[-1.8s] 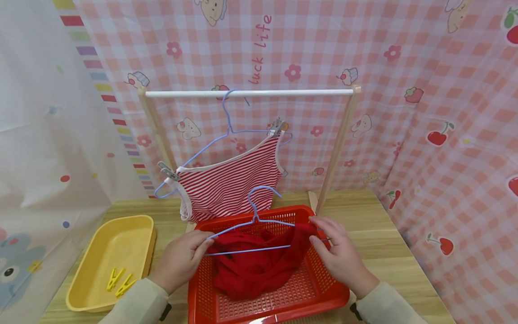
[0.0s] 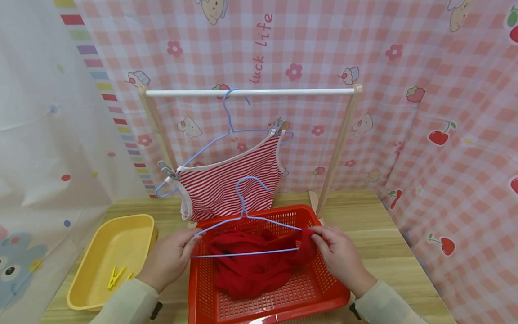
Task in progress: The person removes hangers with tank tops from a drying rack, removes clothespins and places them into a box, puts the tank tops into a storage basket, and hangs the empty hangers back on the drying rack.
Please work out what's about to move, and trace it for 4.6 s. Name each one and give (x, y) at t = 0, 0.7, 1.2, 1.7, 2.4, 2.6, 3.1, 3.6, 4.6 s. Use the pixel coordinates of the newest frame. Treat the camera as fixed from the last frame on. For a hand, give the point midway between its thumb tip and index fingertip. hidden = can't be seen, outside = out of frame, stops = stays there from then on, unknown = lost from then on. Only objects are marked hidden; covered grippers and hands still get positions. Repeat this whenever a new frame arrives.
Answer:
blue wire hanger: (244, 221) (238, 219) (234, 218) (232, 216) (228, 209) (229, 208) (229, 204) (238, 196) (259, 170)
left hand: (204, 231) (197, 228) (193, 228) (191, 229) (190, 226) (191, 225) (192, 223) (202, 222) (224, 201)
right hand: (306, 229) (308, 231) (310, 231) (312, 233) (310, 235) (310, 236) (306, 243) stops

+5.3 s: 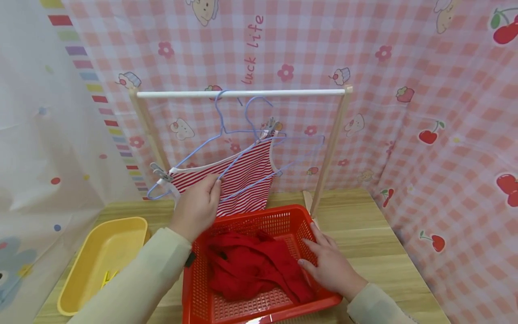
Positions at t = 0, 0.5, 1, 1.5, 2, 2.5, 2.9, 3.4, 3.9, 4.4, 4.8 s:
blue wire hanger: (261, 145) (274, 135) (285, 134) (295, 138) (295, 137) (292, 137) (290, 137) (282, 139) (253, 139) stops
left hand: (223, 182) (235, 168) (245, 167) (254, 170) (258, 171) (254, 175) (246, 188) (230, 207) (211, 240) (207, 262) (206, 262)
right hand: (298, 246) (298, 246) (298, 247) (298, 246) (298, 246) (297, 246) (298, 246) (298, 246) (298, 247) (298, 249) (295, 226)

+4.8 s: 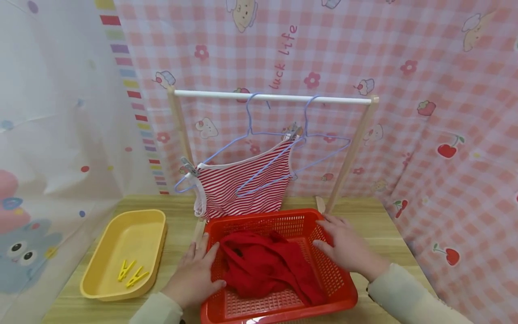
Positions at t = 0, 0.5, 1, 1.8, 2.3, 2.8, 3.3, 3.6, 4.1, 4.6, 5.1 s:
blue wire hanger with gray clothespins: (250, 135) (250, 135) (250, 135) (250, 135) (250, 135) (250, 135) (250, 135) (249, 134) (248, 135) (245, 133) (236, 131)
right hand: (311, 229) (291, 168) (268, 137) (291, 139) (306, 129) (298, 142) (298, 144) (299, 143) (297, 144) (298, 143) (290, 138)

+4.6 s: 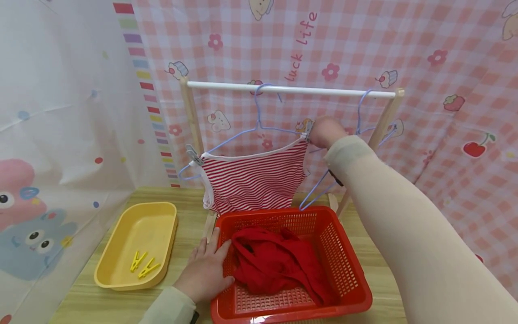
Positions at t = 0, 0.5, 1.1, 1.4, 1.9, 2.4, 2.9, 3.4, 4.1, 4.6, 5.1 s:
red and white striped tank top: (255, 179) (253, 178) (252, 177) (250, 175) (244, 177) (237, 180) (228, 179) (216, 184) (212, 198) (225, 205) (225, 213)
blue wire hanger with gray clothespins: (259, 128) (249, 125) (246, 122) (245, 119) (238, 119) (231, 121) (226, 119) (207, 134) (206, 158) (227, 170) (220, 186)
left hand: (233, 254) (233, 254) (233, 254) (233, 254) (233, 253) (233, 252) (231, 250) (231, 249) (231, 249) (216, 241) (183, 230)
right hand: (313, 138) (305, 133) (303, 130) (301, 128) (296, 128) (292, 130) (291, 134) (278, 156) (274, 186) (291, 197) (290, 207)

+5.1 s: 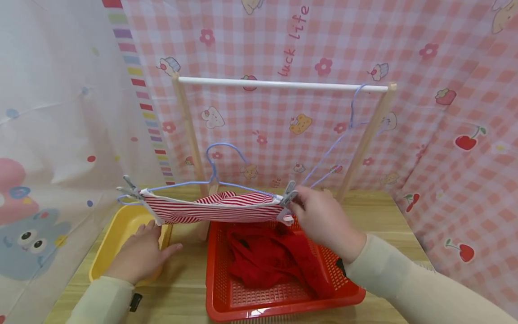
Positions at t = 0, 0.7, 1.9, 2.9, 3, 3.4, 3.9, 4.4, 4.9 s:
red and white striped tank top: (220, 210) (238, 220) (266, 222) (269, 220) (269, 220) (269, 219) (271, 223) (272, 229) (270, 232)
blue wire hanger with gray clothespins: (215, 183) (243, 196) (286, 206) (288, 213) (288, 213) (289, 213) (299, 208) (301, 214) (300, 218)
left hand: (178, 227) (193, 230) (214, 215) (217, 216) (216, 215) (213, 213) (219, 212) (224, 226) (224, 202)
right hand: (284, 203) (299, 215) (331, 227) (332, 231) (331, 231) (331, 230) (337, 230) (340, 231) (341, 234)

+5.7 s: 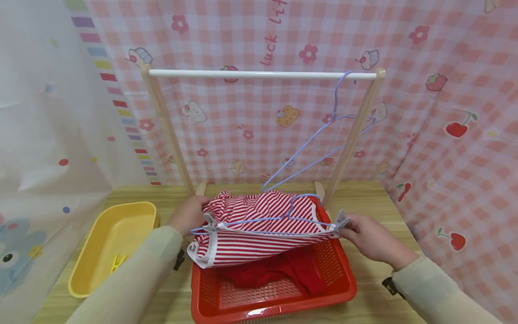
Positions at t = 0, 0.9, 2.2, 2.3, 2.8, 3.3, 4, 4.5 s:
left hand: (218, 205) (220, 193) (214, 199) (215, 196) (220, 208) (215, 205) (220, 196) (228, 210)

